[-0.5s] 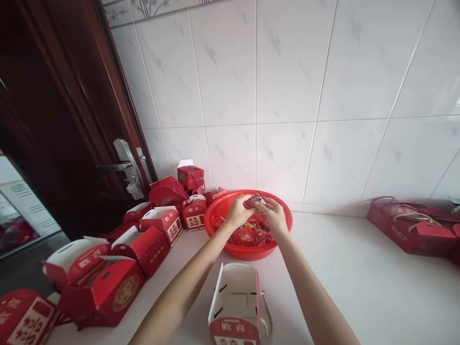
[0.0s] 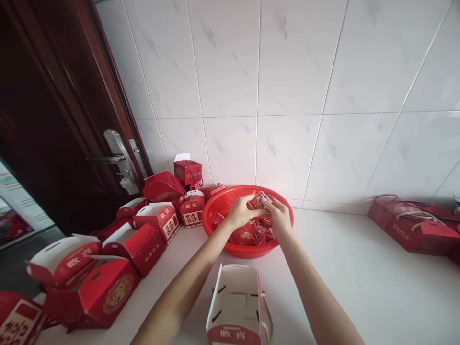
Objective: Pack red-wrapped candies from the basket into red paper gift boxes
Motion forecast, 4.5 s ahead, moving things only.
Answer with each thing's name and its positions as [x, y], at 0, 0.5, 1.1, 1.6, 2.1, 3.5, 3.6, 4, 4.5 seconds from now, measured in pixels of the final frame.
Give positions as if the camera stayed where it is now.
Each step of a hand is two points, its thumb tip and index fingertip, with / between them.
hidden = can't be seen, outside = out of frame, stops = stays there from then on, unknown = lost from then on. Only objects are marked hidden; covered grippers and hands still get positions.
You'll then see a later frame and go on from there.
red candy packet with black-and-white label: [259, 201] [263, 200] [264, 203] [265, 203] [275, 207] [274, 209] [274, 209] [272, 210] hidden
small red-wrapped candy: hidden hidden hidden hidden hidden [254, 199] [254, 196] [260, 197] [266, 200]
left hand: [268, 211]/[265, 197] [260, 198]/[262, 201] [262, 200]/[262, 207] [260, 199]/[263, 200] unknown
right hand: [261, 197]/[264, 205] [264, 196]/[265, 200] [267, 196]/[268, 198] [269, 193]/[267, 197] [276, 195]/[279, 201] unknown

